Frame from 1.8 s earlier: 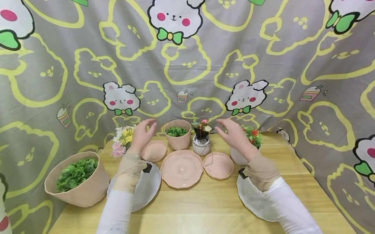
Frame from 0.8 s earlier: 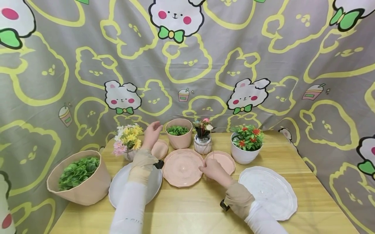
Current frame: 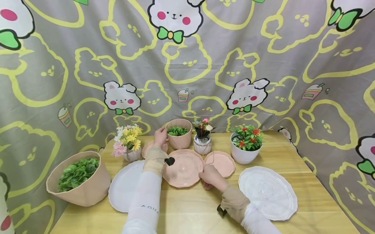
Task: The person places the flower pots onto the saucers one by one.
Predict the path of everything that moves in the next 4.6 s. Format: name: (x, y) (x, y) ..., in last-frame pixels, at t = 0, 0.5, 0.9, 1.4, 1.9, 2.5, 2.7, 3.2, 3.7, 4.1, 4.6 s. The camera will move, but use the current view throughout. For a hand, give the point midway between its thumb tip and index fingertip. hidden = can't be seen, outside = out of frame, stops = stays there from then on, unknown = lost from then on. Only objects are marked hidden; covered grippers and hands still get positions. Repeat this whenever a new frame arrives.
small pink pot with green leaves: (179, 135) (178, 134) (177, 132) (178, 134) (180, 146) (181, 155) stops
left hand: (165, 128) (166, 131) (164, 131) (165, 128) (167, 135) (169, 145) (168, 147) (167, 146) (157, 133) (162, 130) (185, 131)
right hand: (202, 178) (202, 179) (201, 180) (201, 180) (201, 180) (201, 180) (201, 180) (201, 180) (210, 173) (238, 163) (285, 165)

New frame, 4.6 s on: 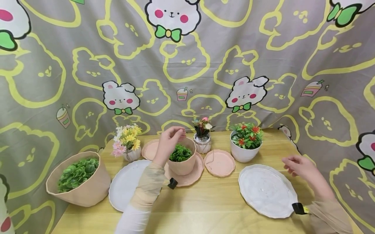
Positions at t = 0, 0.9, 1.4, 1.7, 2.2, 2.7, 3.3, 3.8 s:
white pot with red flowers: (246, 143) (246, 143) (246, 143) (246, 143) (246, 143) (246, 143) (261, 144) (272, 161)
left hand: (184, 130) (222, 137) (227, 139) (231, 138) (233, 135) (234, 136) (247, 134) (259, 147)
right hand: (285, 163) (292, 179) (292, 181) (292, 183) stops

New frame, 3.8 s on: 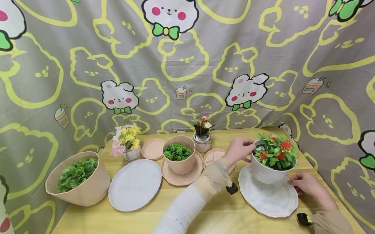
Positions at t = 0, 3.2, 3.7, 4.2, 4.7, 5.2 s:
white pot with red flowers: (272, 160) hidden (274, 164) (272, 155) (271, 151) (271, 151)
white scalloped saucer: (268, 190) hidden (265, 177) (264, 167) (264, 163) (264, 163)
left hand: (259, 146) (236, 152) (217, 146) (200, 140) (195, 135) (194, 127)

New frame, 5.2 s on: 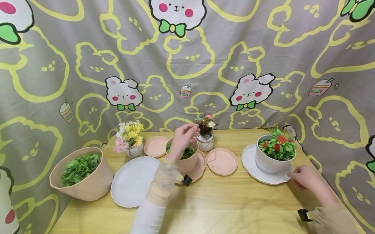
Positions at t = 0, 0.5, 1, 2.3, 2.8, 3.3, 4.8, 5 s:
small marbled pot with roses: (205, 135) (205, 135) (205, 135) (205, 135) (206, 134) (206, 134) (212, 131) (214, 131)
left hand: (198, 126) (203, 116) (205, 117) (211, 135) (210, 137) (210, 138) (214, 132) (217, 134)

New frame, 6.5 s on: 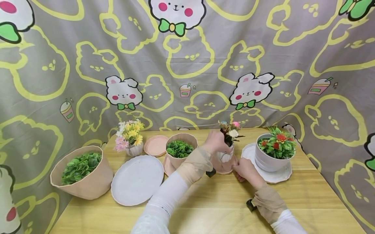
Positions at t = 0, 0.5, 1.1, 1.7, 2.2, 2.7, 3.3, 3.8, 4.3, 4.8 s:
left hand: (227, 150) (228, 153) (228, 155) (227, 156) (228, 148) (227, 135) (206, 130) (181, 129) (150, 132) (124, 139)
right hand: (236, 171) (236, 171) (236, 171) (236, 171) (238, 170) (239, 169) (240, 168) (234, 169) (225, 172) (214, 176)

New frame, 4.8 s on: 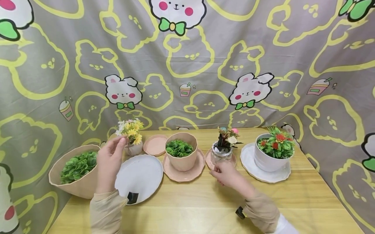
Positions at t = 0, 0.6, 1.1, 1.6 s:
left hand: (123, 138) (89, 145) (61, 153) (46, 162)
right hand: (213, 176) (195, 185) (180, 191) (167, 192)

